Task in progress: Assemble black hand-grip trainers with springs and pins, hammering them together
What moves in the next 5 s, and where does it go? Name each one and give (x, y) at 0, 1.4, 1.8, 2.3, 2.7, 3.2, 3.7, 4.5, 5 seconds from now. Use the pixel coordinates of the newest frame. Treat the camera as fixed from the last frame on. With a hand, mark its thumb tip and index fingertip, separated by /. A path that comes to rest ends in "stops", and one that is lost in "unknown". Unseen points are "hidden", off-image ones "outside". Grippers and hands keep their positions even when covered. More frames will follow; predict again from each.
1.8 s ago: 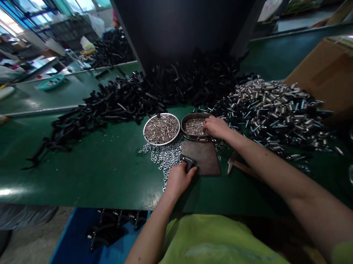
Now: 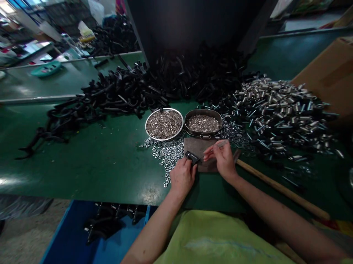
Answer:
thin metal punch: (217, 149) (217, 149) (210, 153) (209, 156) (213, 152) (216, 146) (208, 154) (216, 145) (206, 151)
right hand: (213, 145)/(215, 146) (211, 146)/(212, 147) (205, 153)/(207, 152) (214, 142)/(214, 147) (213, 146)/(215, 148) (212, 143)/(214, 144) (202, 154)/(203, 154) (210, 149)/(212, 152) (201, 158)/(201, 160)

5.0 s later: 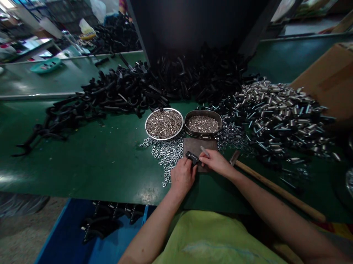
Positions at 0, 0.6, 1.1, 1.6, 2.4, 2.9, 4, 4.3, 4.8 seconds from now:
black plastic grip handle: (192, 158) (193, 159) (199, 159) (206, 165) (210, 167) (256, 162) hidden hidden hidden
thin metal punch: (205, 152) (221, 144) hidden hidden (215, 141) stops
left hand: (195, 166)/(193, 165) (195, 166)/(192, 164) (199, 168)/(196, 163) (206, 169)/(206, 170) (207, 165)/(204, 173) (229, 163)/(222, 157) (189, 150)/(190, 150) (176, 148)/(178, 150) (188, 152)/(182, 134)
right hand: (200, 158)/(200, 161) (219, 143)/(212, 150) (229, 148)/(227, 144) (217, 151)/(209, 149) (219, 169)/(216, 166) (267, 163)/(260, 160) (204, 100)/(201, 98) (184, 96)/(185, 93) (197, 134)/(190, 136)

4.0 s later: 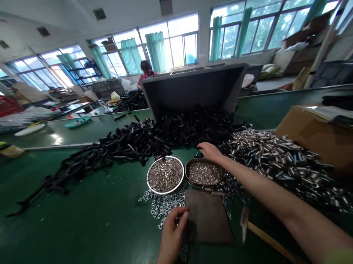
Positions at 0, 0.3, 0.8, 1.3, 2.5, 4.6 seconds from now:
black plastic grip handle: hidden hidden (188, 198) (166, 237) (173, 223) hidden
silver cylindrical fitting: hidden hidden hidden hidden (214, 206) (218, 235)
left hand: (188, 213)/(190, 211) (174, 209)/(177, 211) (187, 218)/(180, 192) (178, 236)/(174, 233) (170, 225)/(177, 217) unknown
right hand: (199, 151)/(197, 149) (182, 146)/(183, 143) (193, 196)/(187, 196) (237, 165)/(235, 164) (215, 204)/(213, 205) (216, 238)/(213, 236)

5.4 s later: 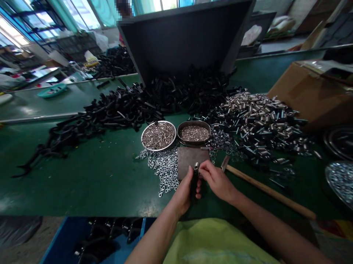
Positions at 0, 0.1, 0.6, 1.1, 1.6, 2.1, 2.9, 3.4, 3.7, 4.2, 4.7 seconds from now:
black plastic grip handle: (195, 182) (195, 183) (191, 186) (182, 186) (185, 180) (183, 176) (183, 174) (187, 170) stops
silver cylindrical fitting: (196, 166) (197, 166) (196, 169) (182, 167) (180, 164) (178, 163) (180, 160) hidden hidden hidden hidden
screw with black knob: hidden hidden hidden hidden (198, 169) (191, 173) (190, 171) hidden hidden hidden hidden
left hand: (190, 166)/(201, 179) (192, 168)/(202, 181) (192, 173)/(198, 182) (177, 168)/(188, 177) (182, 166)/(184, 172) (181, 167)/(183, 172) (183, 166)/(181, 167) (194, 176)/(184, 165) (196, 178)/(187, 163) stops
right hand: (201, 169)/(200, 172) (198, 172)/(197, 174) (205, 158)/(203, 161) (234, 130)/(228, 128) (205, 170)/(199, 166) (190, 170)/(188, 172) (190, 168)/(189, 168) (176, 144)/(176, 147) (163, 137)/(163, 139) (191, 157)/(188, 159) (192, 165)/(186, 165)

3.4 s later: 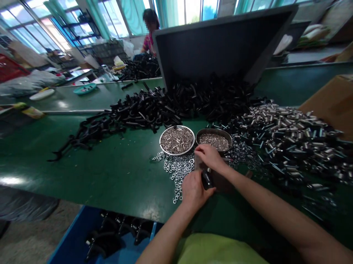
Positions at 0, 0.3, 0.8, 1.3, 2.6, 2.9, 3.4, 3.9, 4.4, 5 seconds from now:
black plastic grip handle: (206, 180) (209, 181) (208, 180) (209, 182) (208, 192) (210, 191) (209, 182) (210, 182) (210, 183) (207, 179)
silver cylindrical fitting: hidden hidden hidden hidden (211, 173) (213, 171) (217, 174) (220, 177) (218, 176) (216, 174)
wooden-handled hammer: (305, 220) (305, 220) (305, 220) (305, 220) (305, 220) (305, 220) (301, 219) (298, 218) (262, 202) (299, 222)
left hand: (213, 188)/(203, 174) (215, 191)/(206, 173) (213, 190)/(206, 175) (214, 188)/(206, 173) (200, 174)/(208, 178) (203, 175)/(209, 176) (217, 193)/(213, 173) (215, 193)/(209, 177) (215, 194)/(209, 177) (216, 188)/(205, 173)
right hand: (196, 152)/(195, 154) (182, 142)/(182, 144) (211, 167)/(208, 169) (212, 177)/(205, 175) (215, 179)/(216, 180) (216, 178)/(216, 177) (215, 177)/(211, 175) (265, 198)/(267, 195) (238, 187)/(228, 178) (259, 194)/(256, 184)

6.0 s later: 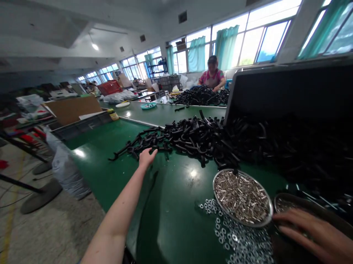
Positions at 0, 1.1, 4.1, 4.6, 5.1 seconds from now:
heap of black plastic handles: (179, 139) (185, 139) (187, 149) (192, 149) (192, 149)
left hand: (157, 150)/(153, 149) (176, 134)/(174, 135) (172, 154)/(172, 153) (181, 160)/(180, 154) unknown

